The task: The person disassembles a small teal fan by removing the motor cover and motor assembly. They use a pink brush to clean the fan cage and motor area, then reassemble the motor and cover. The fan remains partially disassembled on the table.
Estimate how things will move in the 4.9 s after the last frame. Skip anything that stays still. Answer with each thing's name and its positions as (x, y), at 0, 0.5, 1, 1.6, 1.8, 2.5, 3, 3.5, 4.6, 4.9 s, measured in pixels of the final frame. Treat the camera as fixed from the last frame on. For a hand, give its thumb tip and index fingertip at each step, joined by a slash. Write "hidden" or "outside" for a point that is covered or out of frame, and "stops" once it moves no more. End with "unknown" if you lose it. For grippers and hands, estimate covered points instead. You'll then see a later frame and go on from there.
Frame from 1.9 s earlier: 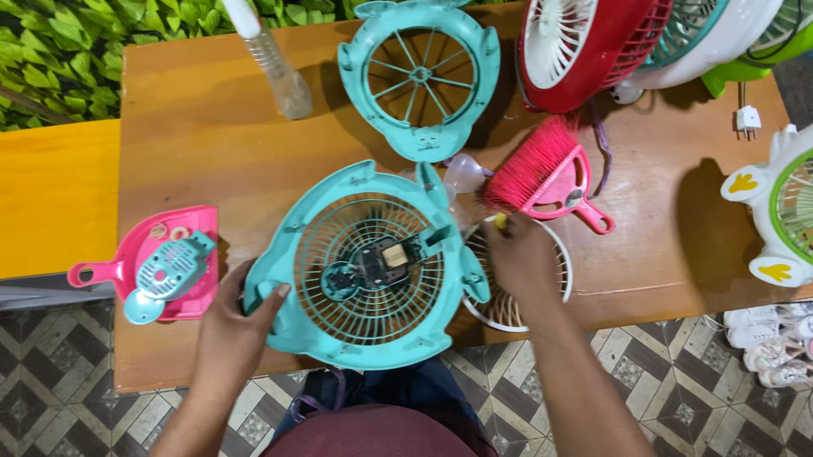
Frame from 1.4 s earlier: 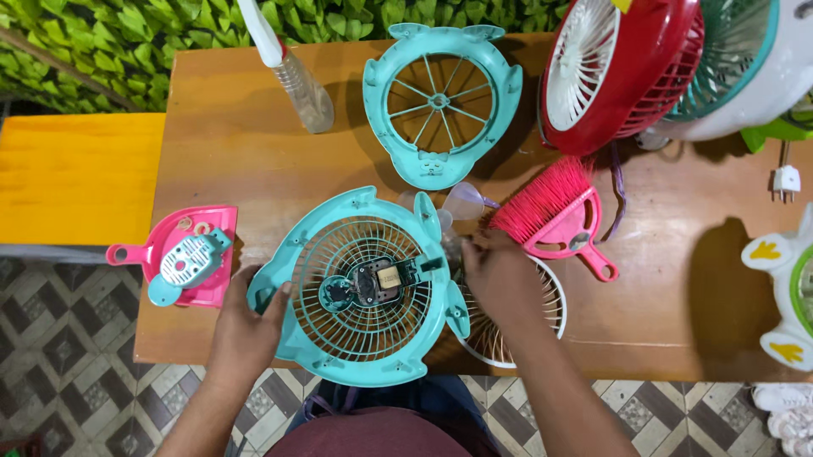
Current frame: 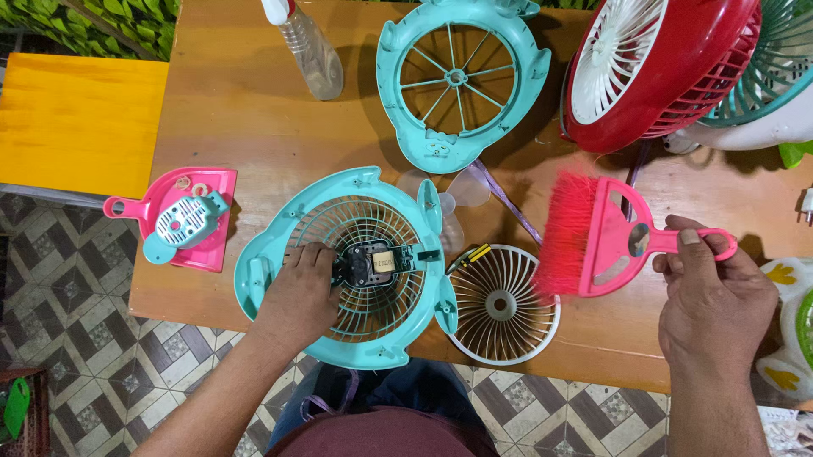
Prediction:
pink hand brush: (607, 237) (576, 261) (367, 247) (293, 239) (331, 257) (316, 260) (375, 240) (377, 272) (289, 217) (292, 203)
left hand: (338, 291)/(331, 255) (257, 300)/(252, 289) (284, 263)/(288, 265) (288, 262)/(293, 267) (283, 264)/(295, 265) (273, 269)/(284, 270) (276, 270)/(286, 269) (274, 281)/(287, 284) (291, 286)/(290, 292) (302, 298)/(299, 290)
right hand: (689, 234)/(682, 231) (719, 242)/(689, 249) (373, 242)/(371, 223) (325, 247)/(324, 237) (315, 245)/(324, 242) (307, 260)/(324, 253) (377, 230)/(395, 235) (375, 246)/(393, 257) (323, 237)/(324, 227) (340, 239)/(340, 228)

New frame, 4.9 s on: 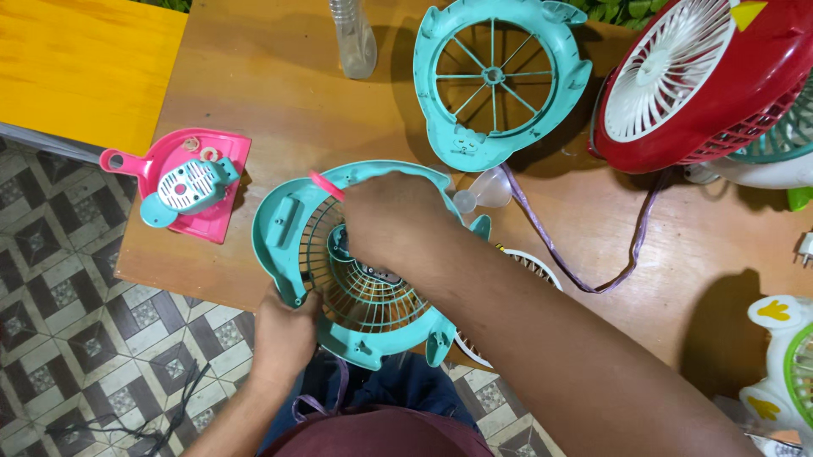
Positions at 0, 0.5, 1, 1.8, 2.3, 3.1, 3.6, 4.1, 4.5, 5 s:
pink hand brush: (330, 189) (340, 189) (334, 278) (359, 287) (309, 208) (308, 191) (296, 256) (315, 243) (308, 176) (285, 213)
left hand: (319, 288)/(315, 279) (326, 293)/(326, 294) (326, 304)/(332, 309) (328, 296)/(327, 296) (325, 309)/(330, 315) (325, 300)/(328, 304) (324, 299)/(329, 312) (319, 296)/(327, 312) (319, 296)/(327, 309) (321, 303)/(327, 303)
right hand: (373, 231)/(372, 220) (384, 242)/(383, 229) (342, 297)/(346, 268) (344, 288)/(358, 279) (366, 241)/(365, 234) (362, 270)/(367, 255) (346, 303)/(348, 286) (348, 294)/(363, 277) (339, 216)/(341, 203) (317, 257)/(313, 236)

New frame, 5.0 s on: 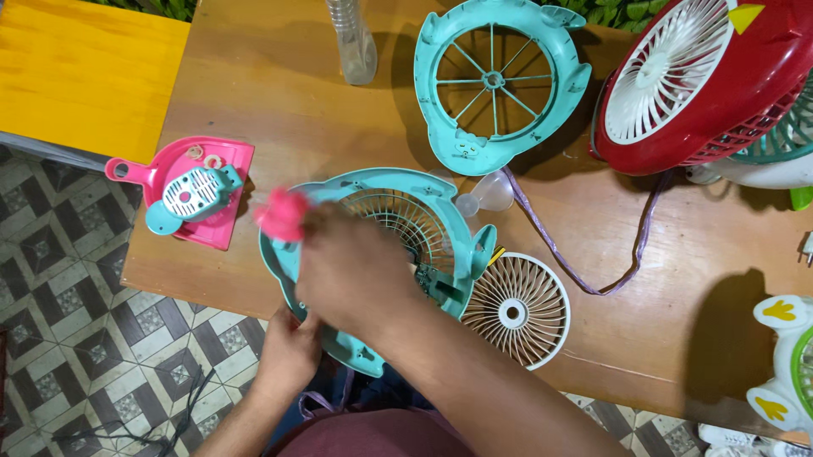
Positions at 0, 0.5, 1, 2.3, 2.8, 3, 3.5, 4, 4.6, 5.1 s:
teal rear fan cage with grille: (375, 267) (377, 258) (379, 263) (375, 265) (370, 267) (370, 263) (376, 263) (373, 259) (365, 265) (376, 248)
pink hand brush: (286, 217) (286, 267) (343, 311) (439, 223) (454, 240) (447, 296) (343, 231) (310, 245) (462, 255) (482, 273)
left hand: (320, 306)/(326, 307) (298, 313)/(333, 296) (294, 292)/(319, 298) (317, 285)/(324, 295) (314, 290)/(323, 296) (314, 288)/(319, 298) (247, 246)/(270, 253) (256, 254)/(284, 268) (246, 278)/(240, 240) (289, 302)/(302, 256)
right hand: (318, 260)/(313, 239) (307, 290)/(332, 295) (392, 348)/(395, 342) (444, 250)/(472, 244) (463, 266)/(486, 279) (462, 299)/(482, 304) (342, 216)/(366, 235) (315, 241)/(345, 255) (484, 231)/(492, 227) (528, 257)/(508, 251)

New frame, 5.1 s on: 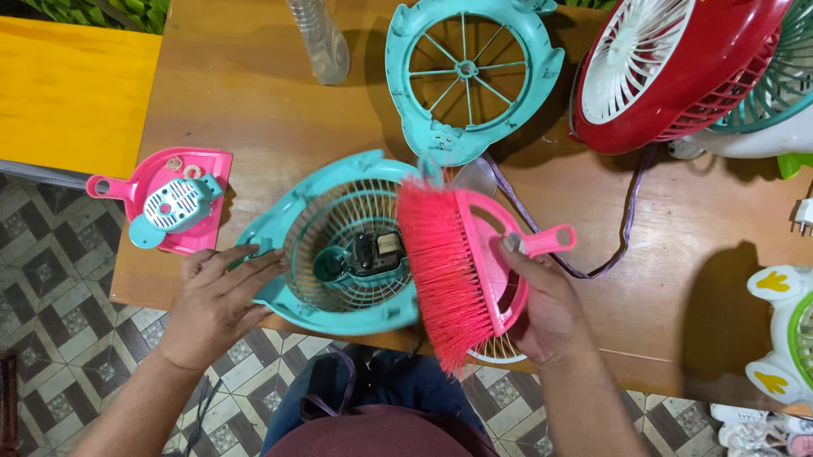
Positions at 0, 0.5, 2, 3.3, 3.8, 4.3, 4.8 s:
teal rear fan cage with grille: (349, 248) (350, 242) (306, 198) (290, 187) (286, 188) (281, 190) (270, 192)
pink hand brush: (464, 267) (546, 234) (348, 287) (358, 335) (288, 349) (309, 353) (444, 289)
left hand: (273, 307)/(282, 260) (286, 281)/(270, 265) (227, 218)/(222, 231) (194, 193)/(199, 203) (187, 197)/(193, 212) (190, 201)/(194, 220) (185, 204)/(188, 227)
right hand: (508, 247)/(488, 244) (572, 243)/(553, 255) (372, 369)/(373, 345) (398, 370)/(388, 340) (321, 384)/(316, 354) (350, 389)/(345, 349) (450, 321)/(446, 310)

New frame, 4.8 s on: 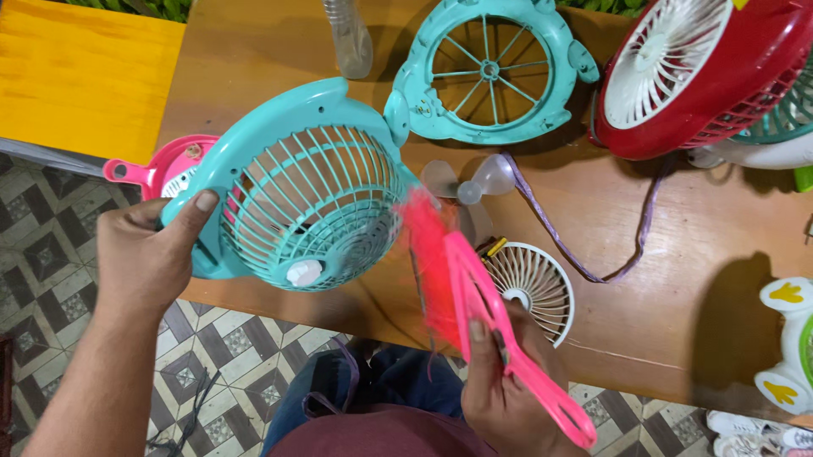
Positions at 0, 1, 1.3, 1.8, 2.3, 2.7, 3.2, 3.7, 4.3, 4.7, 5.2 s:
teal rear fan cage with grille: (297, 188) (358, 306) (355, 320) (355, 324) (342, 314) (347, 287) (361, 263) (345, 272) (355, 282) stops
pink hand brush: (464, 292) (635, 288) (657, 285) stops
small black fan motor: hidden (307, 254) (307, 254) (293, 237) (281, 222) (294, 204) (373, 230) (380, 259) (372, 278) (365, 255) (371, 252)
left hand: (207, 196)/(207, 219) (298, 375)/(277, 352) (304, 401)/(286, 366) (280, 407)/(299, 365) (283, 396)/(297, 356) (281, 374)/(310, 334) (291, 360)/(313, 325) (285, 359)/(300, 293) (362, 313)/(351, 261) (339, 258)/(356, 249) (311, 272)/(325, 238)
right hand: (471, 323)/(465, 313) (641, 314)/(639, 353) (454, 239)/(445, 225) (277, 269)/(304, 227) (280, 244)/(302, 212) (275, 235)/(322, 183) (337, 244)/(388, 217) (356, 254)/(369, 241) (392, 280)/(382, 247) (374, 259)/(395, 245) (383, 266)/(404, 245)

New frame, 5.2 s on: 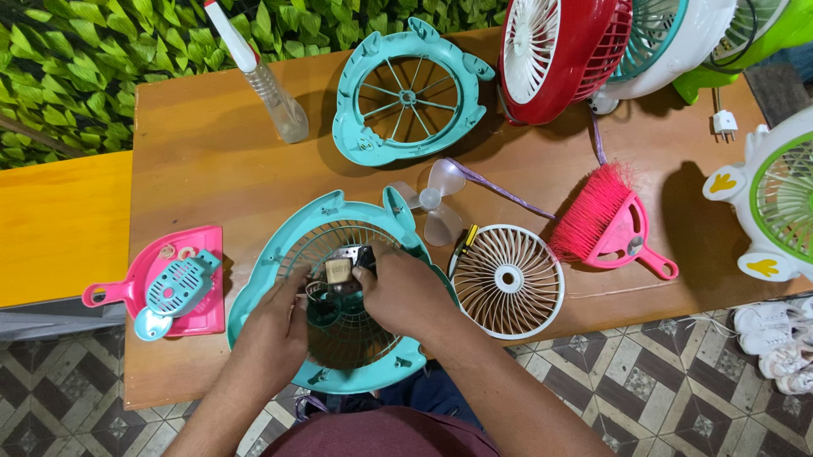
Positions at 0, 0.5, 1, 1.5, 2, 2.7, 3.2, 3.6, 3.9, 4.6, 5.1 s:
small black fan motor: (347, 267) (346, 269) (346, 278) (350, 272) (351, 274) (344, 281) (344, 286) (342, 289) (345, 286) stops
left hand: (300, 303)/(305, 271) (292, 301)/(299, 268) (301, 320)/(302, 288) (319, 316)/(315, 301) (319, 309)/(313, 296) (319, 305)/(313, 293) (316, 300)/(313, 280) (317, 322)/(330, 265) (323, 317)/(330, 264) (321, 321)/(330, 267) (321, 324)/(331, 269)
right hand: (359, 273)/(374, 253) (356, 276)/(374, 269) (357, 285)/(374, 276) (361, 278)/(377, 267) (362, 284)/(377, 252) (357, 289)/(374, 283) (358, 296)/(376, 289) (367, 299)/(376, 295) (365, 295)/(374, 277) (370, 315)/(371, 276) (379, 310)/(368, 276)

